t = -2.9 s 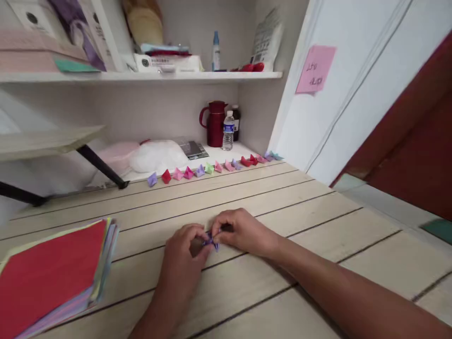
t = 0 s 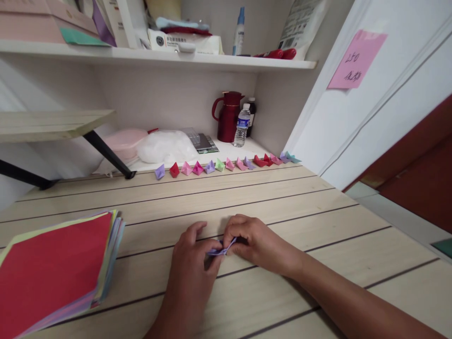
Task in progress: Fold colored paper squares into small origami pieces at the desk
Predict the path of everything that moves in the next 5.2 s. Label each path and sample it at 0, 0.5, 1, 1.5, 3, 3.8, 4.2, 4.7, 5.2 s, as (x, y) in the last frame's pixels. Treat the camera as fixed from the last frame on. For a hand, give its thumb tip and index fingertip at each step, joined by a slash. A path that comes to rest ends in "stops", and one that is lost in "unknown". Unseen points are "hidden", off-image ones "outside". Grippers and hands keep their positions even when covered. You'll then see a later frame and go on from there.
lavender origami paper boat: (222, 250) (224, 251) (220, 249) (216, 257) outside outside outside outside outside
left hand: (214, 253)/(221, 249) (212, 254)/(223, 254) (213, 257)/(218, 249) (212, 263)/(214, 251) outside outside outside outside outside
right hand: (227, 248)/(224, 251) (222, 254)/(225, 253) (225, 249)/(224, 249) (223, 265)/(225, 260) outside outside outside outside outside

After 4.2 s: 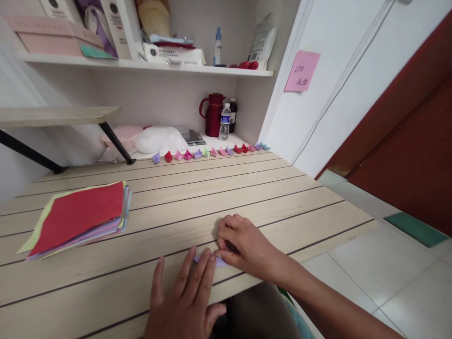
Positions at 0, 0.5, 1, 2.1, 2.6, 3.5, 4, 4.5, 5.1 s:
lavender origami paper boat: (215, 260) (217, 259) (218, 258) (213, 262) (215, 260) (218, 287) (233, 258) (218, 259) (221, 268)
left hand: (204, 289)/(219, 260) (200, 292)/(217, 263) (201, 293)/(217, 264) (205, 300)/(205, 266) (202, 304)/(215, 265) (206, 304)/(208, 277) unknown
right hand: (218, 254)/(224, 250) (241, 251)/(225, 239) (220, 320)/(216, 268) (209, 304)/(207, 268) (230, 307)/(220, 272) (245, 296)/(230, 294) (245, 268)/(243, 263) (241, 306)/(238, 260) (237, 264)/(241, 273)

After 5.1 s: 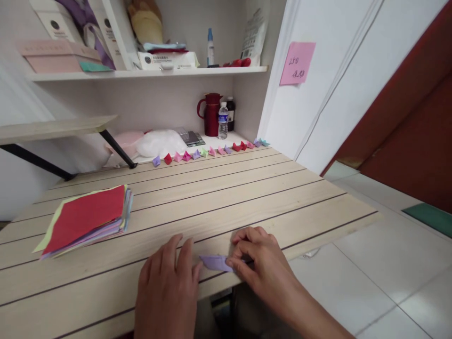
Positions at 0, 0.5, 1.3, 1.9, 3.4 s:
left hand: (191, 261)/(194, 241) (223, 293)/(225, 267) (211, 265)/(209, 255) (211, 265)/(213, 261) (208, 258)/(206, 236)
right hand: (232, 260)/(235, 268) (228, 250)/(230, 245) (238, 263)/(226, 252) (230, 264)/(230, 258) (227, 256)/(230, 254)

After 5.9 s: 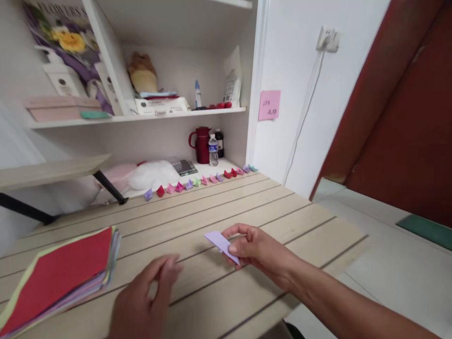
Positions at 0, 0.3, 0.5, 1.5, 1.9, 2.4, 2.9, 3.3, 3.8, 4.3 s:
lavender origami paper boat: (222, 246) (200, 206) (202, 216) (193, 223) (197, 224) (200, 221) (199, 224) (195, 222) (195, 223) (196, 218)
right hand: (225, 248)/(224, 239) (197, 208)/(197, 205) (197, 215)/(196, 215) (193, 217)/(193, 220) (199, 220)/(198, 220) (207, 216)/(202, 218) (204, 213)/(201, 214) (214, 216)/(201, 214) (207, 217)/(202, 224) (210, 217)/(206, 219)

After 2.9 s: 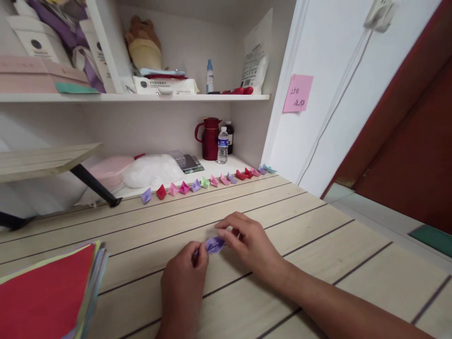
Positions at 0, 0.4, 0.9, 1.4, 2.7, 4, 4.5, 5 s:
lavender origami paper boat: (214, 245) (209, 242) (210, 244) (209, 236) (215, 243) (217, 247) (222, 251) (212, 243)
left hand: (203, 246)/(207, 256) (197, 242)/(199, 252) (199, 244)/(202, 253) (193, 238)/(200, 250) (201, 254)/(211, 253) (203, 253)/(216, 252) (205, 257)/(216, 256) (197, 252)/(205, 254)
right hand: (223, 232)/(218, 232) (236, 236)/(219, 234) (227, 237)/(220, 247) (228, 235)/(223, 238) (221, 249)/(212, 241) (222, 244)/(220, 250) (223, 246)/(221, 252) (230, 235)/(222, 226)

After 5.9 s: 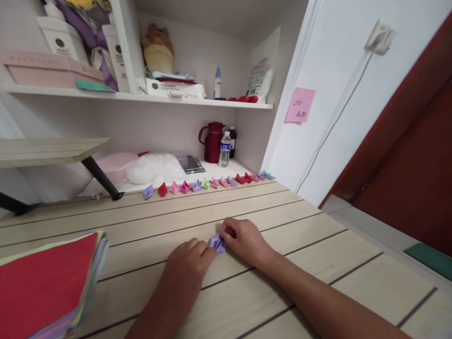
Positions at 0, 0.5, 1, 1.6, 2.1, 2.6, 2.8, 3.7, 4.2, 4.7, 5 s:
lavender origami paper boat: (217, 244) (212, 237) (217, 246) (217, 247) (210, 249) (207, 244) (208, 242) (207, 240) (214, 242) (215, 243) (215, 245)
left hand: (203, 257)/(212, 262) (195, 250)/(208, 253) (203, 249)/(210, 258) (200, 251)/(210, 254) (195, 250)/(210, 254) (190, 235)/(194, 231) (192, 236)/(196, 231) (193, 248)/(201, 238) (198, 252)/(213, 254) (201, 252)/(215, 253) (199, 250)/(214, 250)
right hand: (225, 234)/(223, 237) (223, 228)/(221, 224) (221, 243)/(216, 236) (220, 257)/(215, 246) (218, 246)/(213, 247) (217, 241)/(212, 242) (220, 230)/(213, 230) (217, 235)/(211, 230) (218, 238)/(212, 231) (222, 243)/(214, 241) (221, 242)/(216, 245)

